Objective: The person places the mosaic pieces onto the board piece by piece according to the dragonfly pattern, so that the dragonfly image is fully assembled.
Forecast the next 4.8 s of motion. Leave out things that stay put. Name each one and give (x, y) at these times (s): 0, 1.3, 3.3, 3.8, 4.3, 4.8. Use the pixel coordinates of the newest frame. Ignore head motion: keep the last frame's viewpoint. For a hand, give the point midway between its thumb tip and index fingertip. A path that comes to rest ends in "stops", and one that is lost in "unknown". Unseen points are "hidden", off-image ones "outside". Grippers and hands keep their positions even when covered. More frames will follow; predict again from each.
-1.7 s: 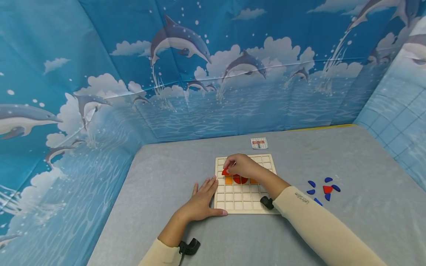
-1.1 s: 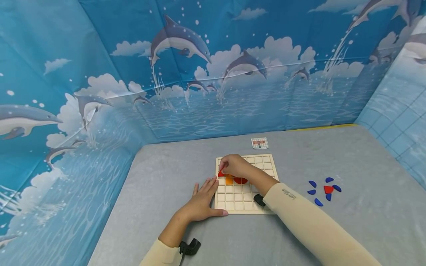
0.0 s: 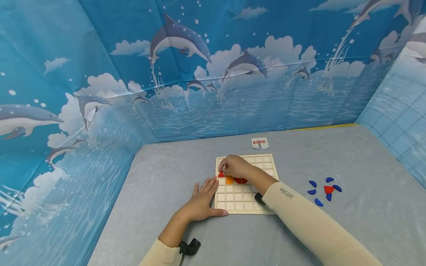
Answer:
red quarter-circle piece: (329, 189) (329, 189) (329, 189) (319, 191) (317, 190) (300, 182)
right hand: (228, 174) (264, 157) (333, 192) (326, 192) (325, 193) (305, 183)

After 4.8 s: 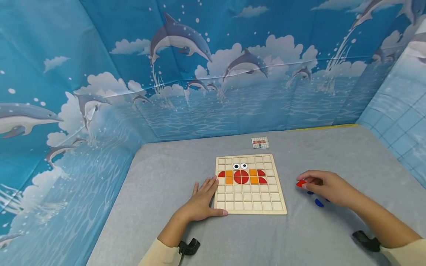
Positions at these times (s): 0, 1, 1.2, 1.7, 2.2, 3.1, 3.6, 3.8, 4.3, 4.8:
red quarter-circle piece: (302, 183) (260, 177) (248, 178) (231, 181) (223, 180) stops
right hand: (306, 184) (265, 177) (257, 178) (238, 179) (229, 179) (229, 179) (230, 180) (229, 180) (229, 179) (231, 171)

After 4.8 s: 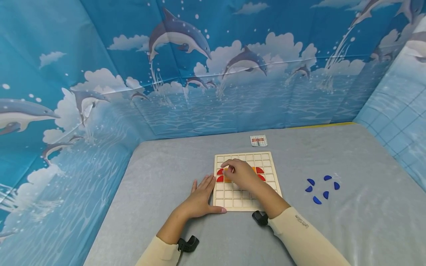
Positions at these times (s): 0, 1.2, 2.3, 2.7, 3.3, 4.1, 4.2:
blue semicircle piece: (311, 181) (311, 181) (311, 180) (310, 180) (303, 178) (267, 179) (261, 179)
right hand: (229, 169) (288, 159) (316, 181) (317, 183) (309, 179) (274, 177) (269, 177)

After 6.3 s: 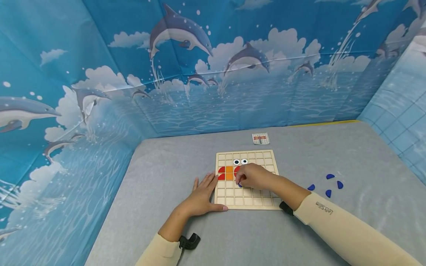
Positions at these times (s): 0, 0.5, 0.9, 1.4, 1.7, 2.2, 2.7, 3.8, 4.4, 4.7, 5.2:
blue semicircle piece: (330, 176) (330, 176) (330, 176) (330, 176) (330, 176) (330, 176) (330, 176) (333, 178) (326, 172) (311, 173) (277, 177)
right hand: (246, 184) (248, 177) (266, 166) (298, 157) (313, 163) (334, 169) (337, 173) (338, 178) (332, 172) (315, 174) (285, 178)

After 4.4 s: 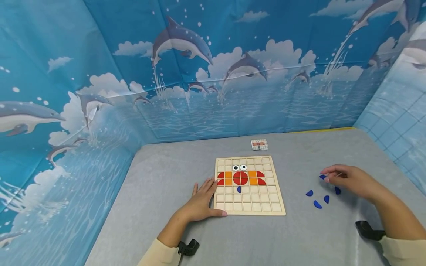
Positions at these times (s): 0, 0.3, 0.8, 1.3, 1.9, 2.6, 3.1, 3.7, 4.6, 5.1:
blue semicircle piece: (323, 177) (307, 177) (275, 181) (254, 188) (244, 188) stops
right hand: (329, 176) (312, 179) (283, 183) (260, 187) (252, 186) (251, 188) (252, 187) (259, 181) (303, 181) (311, 189)

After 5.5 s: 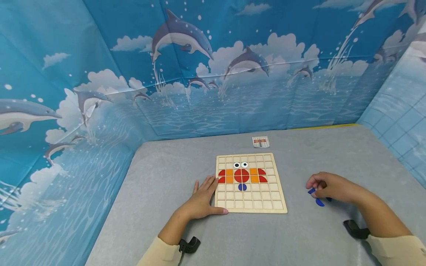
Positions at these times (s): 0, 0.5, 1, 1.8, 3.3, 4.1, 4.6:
blue semicircle piece: (311, 191) (311, 188) (308, 180) (278, 188) (241, 195) stops
right hand: (315, 193) (316, 191) (310, 183) (280, 191) (247, 194) (246, 193) (266, 181)

